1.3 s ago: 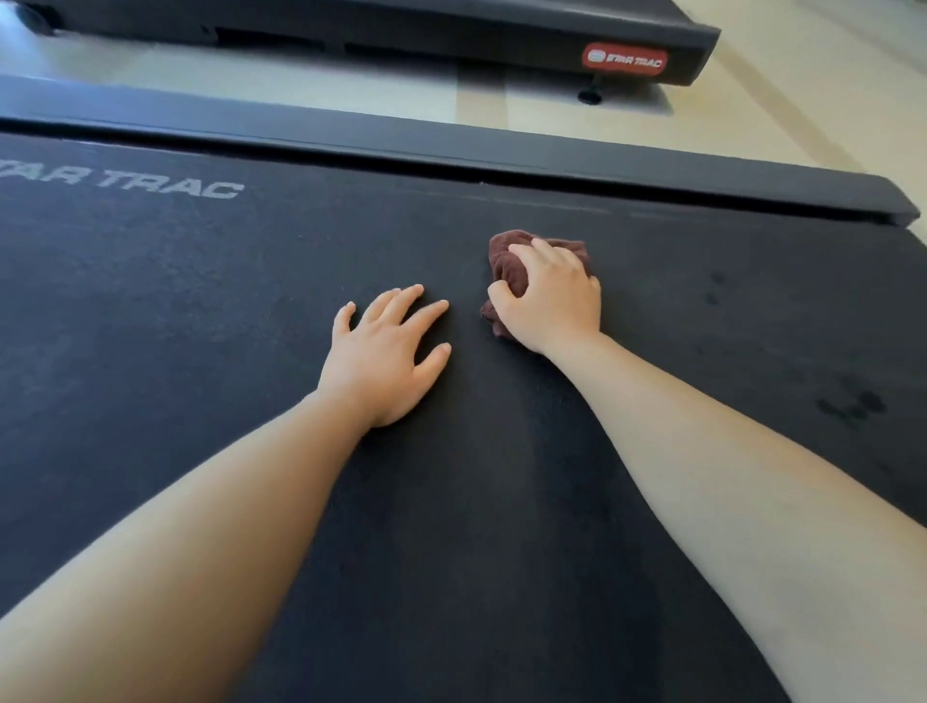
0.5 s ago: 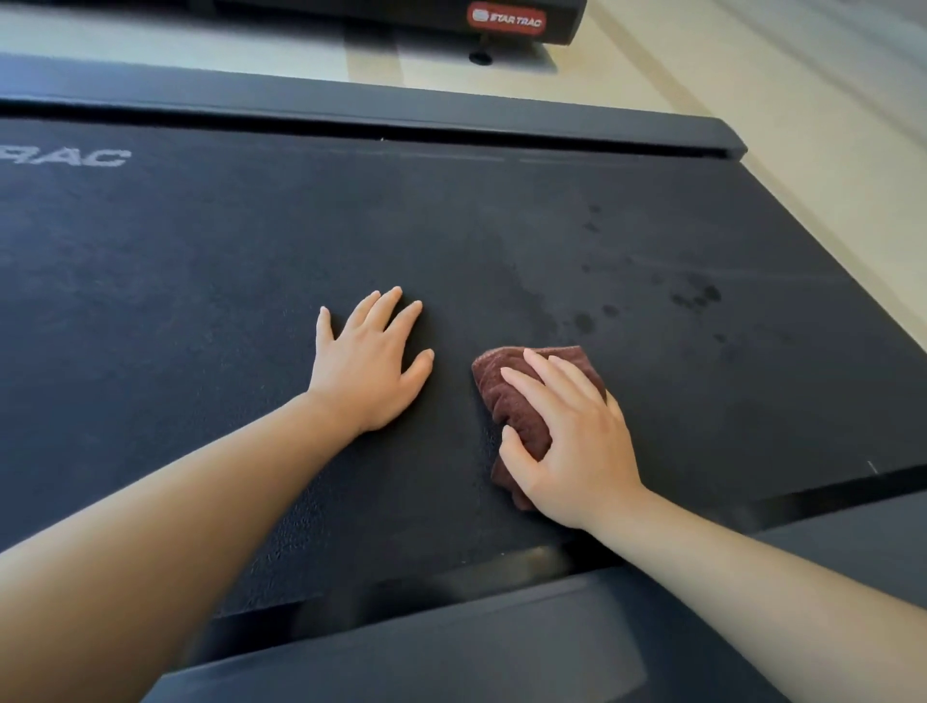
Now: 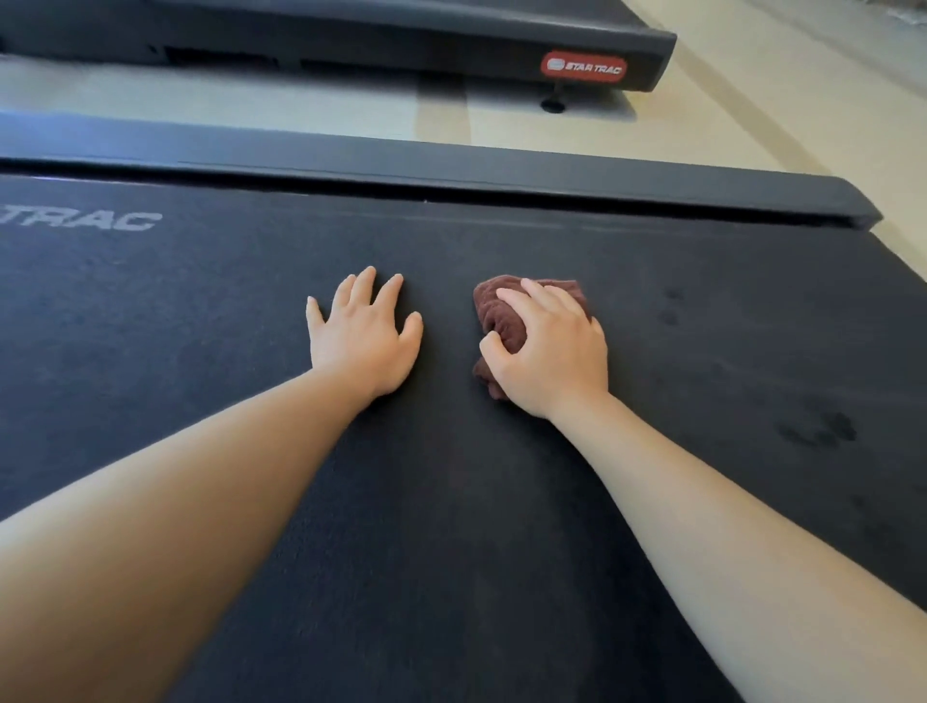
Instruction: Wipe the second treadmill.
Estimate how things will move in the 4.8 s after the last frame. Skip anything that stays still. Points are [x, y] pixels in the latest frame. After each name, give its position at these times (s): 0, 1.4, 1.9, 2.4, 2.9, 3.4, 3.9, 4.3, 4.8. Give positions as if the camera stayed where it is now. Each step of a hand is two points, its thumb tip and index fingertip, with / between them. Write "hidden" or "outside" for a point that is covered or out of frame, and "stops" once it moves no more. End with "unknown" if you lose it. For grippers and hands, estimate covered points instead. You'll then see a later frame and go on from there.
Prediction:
brown cleaning cloth: [521, 325] [599, 380] [525, 217] [587, 305] [670, 461] [611, 261] [620, 250] [720, 407] [703, 331]
left hand: [415, 310]/[396, 272] [512, 346]/[492, 300] [500, 308]/[480, 269] [495, 309]/[474, 273] [526, 353]/[497, 309] [550, 290]/[520, 254] [546, 287]/[516, 255] [585, 344]/[562, 303] [616, 329]/[601, 292]
right hand: [490, 331]/[499, 289] [571, 386]/[573, 340] [501, 216]/[504, 199] [561, 315]/[568, 275] [640, 469]/[634, 409] [586, 258]/[591, 234] [597, 255]/[598, 228] [692, 417]/[686, 364] [674, 329]/[676, 295]

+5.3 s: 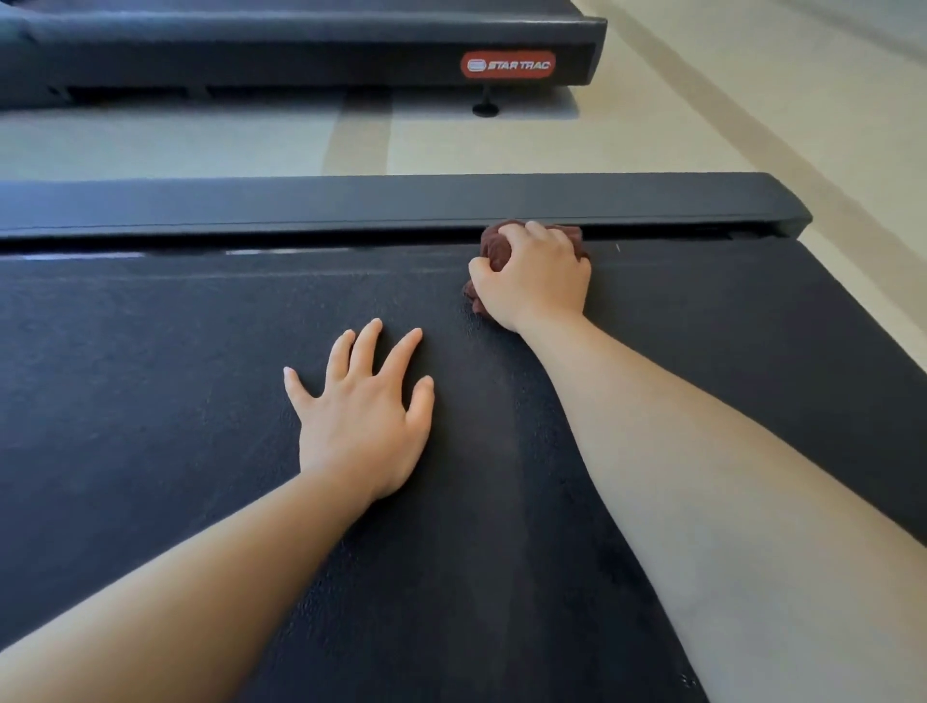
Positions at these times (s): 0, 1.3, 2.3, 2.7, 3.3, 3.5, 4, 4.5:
brown cleaning cloth: [516, 261] [575, 365] outside outside outside outside [690, 374] [621, 264]
left hand: [424, 375]/[414, 322] [473, 507]/[464, 428] outside/[333, 642] outside/[297, 637] outside/[519, 623] [589, 688]/[570, 560] [608, 415]/[581, 358] [613, 412]/[584, 354]
right hand: [480, 255]/[499, 238] [539, 371]/[551, 326] outside outside outside outside/[717, 669] [648, 375]/[654, 328] [592, 263]/[594, 239]

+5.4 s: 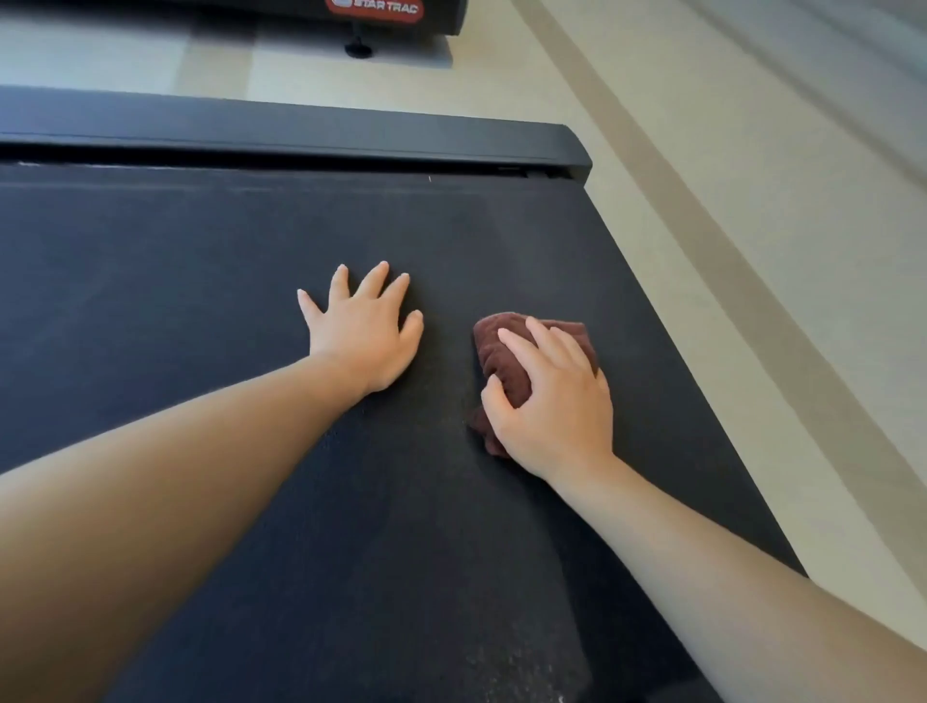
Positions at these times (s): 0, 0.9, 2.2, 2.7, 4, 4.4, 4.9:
brown cleaning cloth: [524, 371] [497, 191] [558, 188] [628, 322] [715, 461] [700, 575] [559, 366]
left hand: [414, 308]/[397, 267] [452, 262]/[428, 224] [516, 264]/[504, 229] [512, 275]/[497, 242] [543, 395]/[533, 348] [504, 461]/[505, 402] [465, 439]/[461, 379]
right hand: [492, 372]/[499, 329] [477, 195]/[475, 176] [541, 180]/[538, 167] [615, 330]/[605, 292] [704, 483]/[679, 422] [673, 610]/[640, 532] [534, 378]/[525, 337]

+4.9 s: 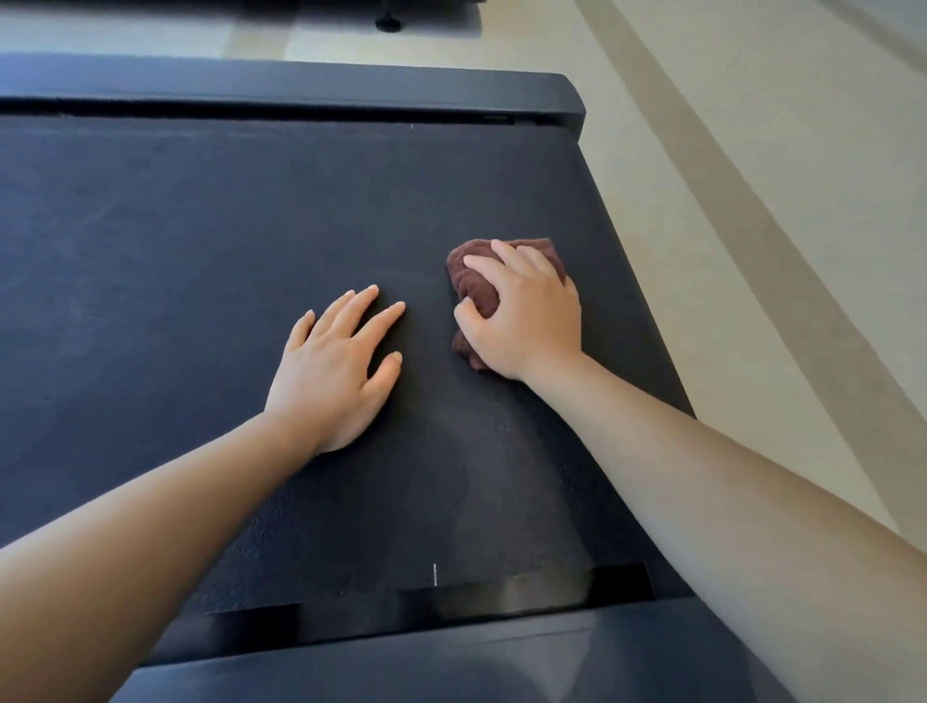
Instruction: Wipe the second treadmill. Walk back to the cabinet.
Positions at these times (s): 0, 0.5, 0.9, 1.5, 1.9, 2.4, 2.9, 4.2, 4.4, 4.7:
brown cleaning cloth: [495, 290] [506, 405] [474, 455] [437, 479] [432, 385] [512, 454] [519, 437] hidden hidden hidden
left hand: [393, 349]/[399, 297] [379, 367]/[385, 315] [334, 380]/[350, 327] [312, 383]/[327, 335] [298, 396]/[310, 341] [371, 424]/[386, 364] [383, 433]/[395, 371] unknown
right hand: [464, 296]/[467, 263] [467, 422]/[465, 366] [440, 477]/[426, 419] [391, 510]/[391, 436] [388, 396]/[396, 350] [461, 474]/[467, 404] [454, 496]/[483, 392] unknown

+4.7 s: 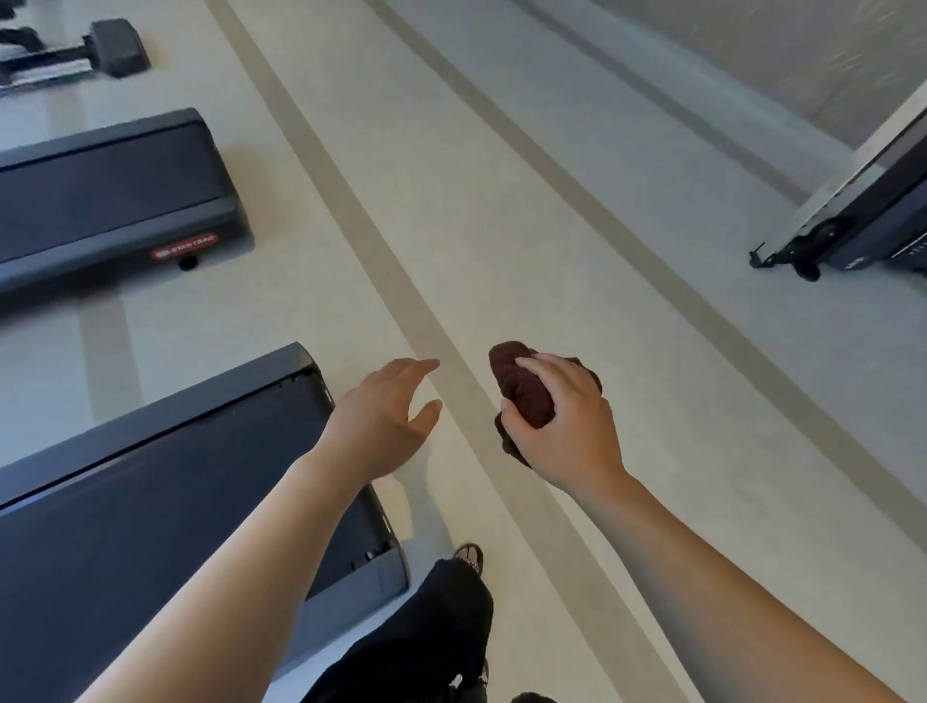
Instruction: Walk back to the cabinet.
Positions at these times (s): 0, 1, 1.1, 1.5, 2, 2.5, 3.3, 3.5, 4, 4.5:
brown cleaning cloth: [533, 394] [539, 27] outside outside outside outside outside outside outside outside
left hand: [438, 394]/[440, 350] [483, 11]/[480, 5] outside outside outside outside outside outside outside outside
right hand: [506, 402]/[515, 361] [526, 25]/[531, 13] outside outside outside outside outside outside outside outside

